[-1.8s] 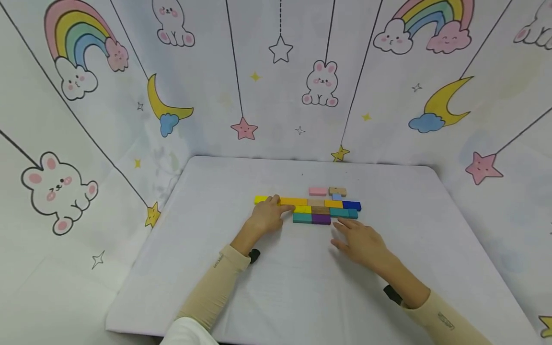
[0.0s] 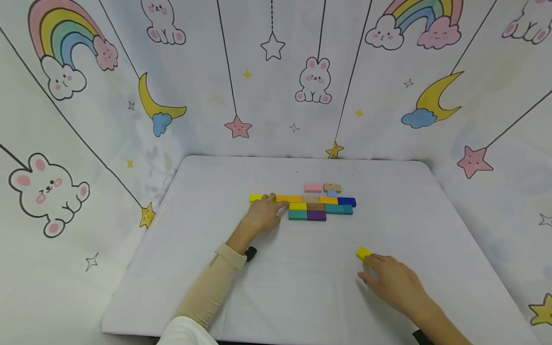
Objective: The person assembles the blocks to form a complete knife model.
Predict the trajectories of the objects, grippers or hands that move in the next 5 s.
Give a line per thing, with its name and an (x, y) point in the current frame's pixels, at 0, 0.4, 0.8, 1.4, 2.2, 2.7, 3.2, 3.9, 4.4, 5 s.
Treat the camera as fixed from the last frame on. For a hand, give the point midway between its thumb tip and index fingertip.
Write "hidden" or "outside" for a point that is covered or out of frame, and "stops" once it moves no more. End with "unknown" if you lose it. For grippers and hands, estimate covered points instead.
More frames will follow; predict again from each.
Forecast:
yellow rectangular block: (367, 256) (367, 255) (367, 256) (367, 254) (358, 243) (352, 237) (345, 233) (340, 228) (339, 224) (338, 222)
right hand: (365, 270) (362, 273) (360, 274) (357, 272) (353, 263) (348, 257) (342, 251) (338, 244) (336, 241) (334, 237)

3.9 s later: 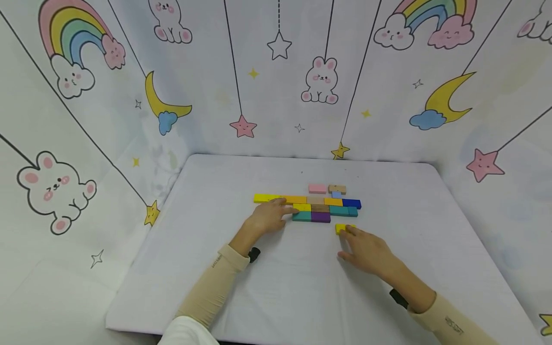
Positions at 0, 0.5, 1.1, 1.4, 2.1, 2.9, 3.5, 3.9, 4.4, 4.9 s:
yellow rectangular block: (345, 230) (344, 226) (343, 223) (341, 221) stops
right hand: (342, 247) (340, 243) (338, 239) (338, 236) (336, 234) (338, 229) (335, 200) (332, 195) (334, 195) (337, 193)

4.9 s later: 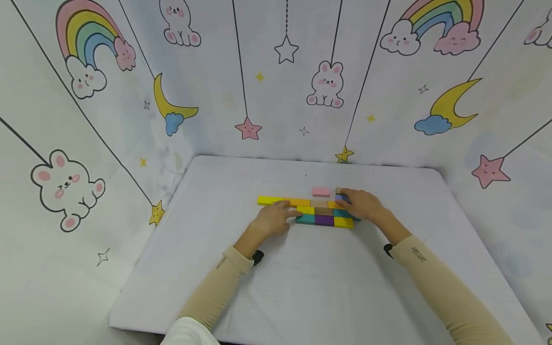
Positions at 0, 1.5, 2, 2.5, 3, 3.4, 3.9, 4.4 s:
natural wood rectangular block: (344, 191) (366, 194) (371, 197) (372, 201) (373, 206) (374, 209) (375, 213) (374, 218)
right hand: (341, 196) (367, 199) (372, 202) (376, 207) (376, 212) (378, 216) (378, 221) (379, 226)

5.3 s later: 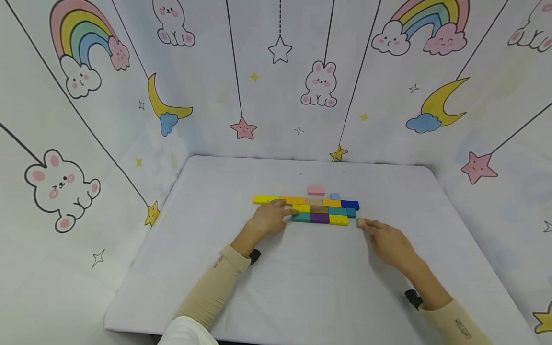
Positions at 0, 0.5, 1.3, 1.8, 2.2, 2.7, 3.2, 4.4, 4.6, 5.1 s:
natural wood rectangular block: (365, 223) (361, 227) (354, 232) (345, 233) (334, 234) (324, 233) (318, 232) (303, 227) stops
right hand: (369, 231) (366, 237) (358, 241) (349, 243) (338, 243) (327, 243) (321, 243) (304, 238) stops

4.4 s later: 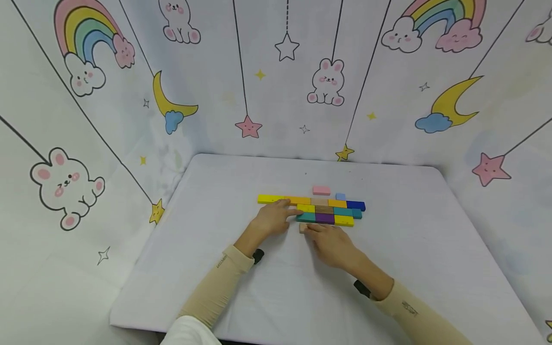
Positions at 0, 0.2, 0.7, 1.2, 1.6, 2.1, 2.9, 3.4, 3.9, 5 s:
pink rectangular block: (321, 191) (321, 191) (321, 191) (321, 191) (321, 191) (321, 191) (321, 191) (322, 190) (323, 189) (340, 185)
right hand: (309, 239) (307, 238) (306, 236) (304, 238) (304, 238) (304, 229) (321, 196) (321, 197) (319, 198) (337, 191)

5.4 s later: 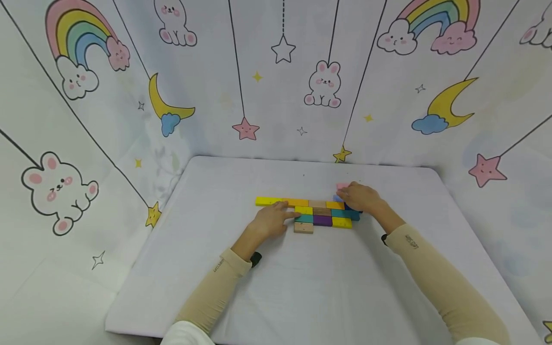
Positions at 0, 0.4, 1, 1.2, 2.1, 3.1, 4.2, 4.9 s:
pink rectangular block: (345, 188) (352, 189) (362, 191) (365, 192) (372, 198) (376, 208) (374, 222) (368, 230)
right hand: (342, 193) (350, 193) (360, 197) (364, 198) (374, 206) (378, 216) (376, 231) (369, 239)

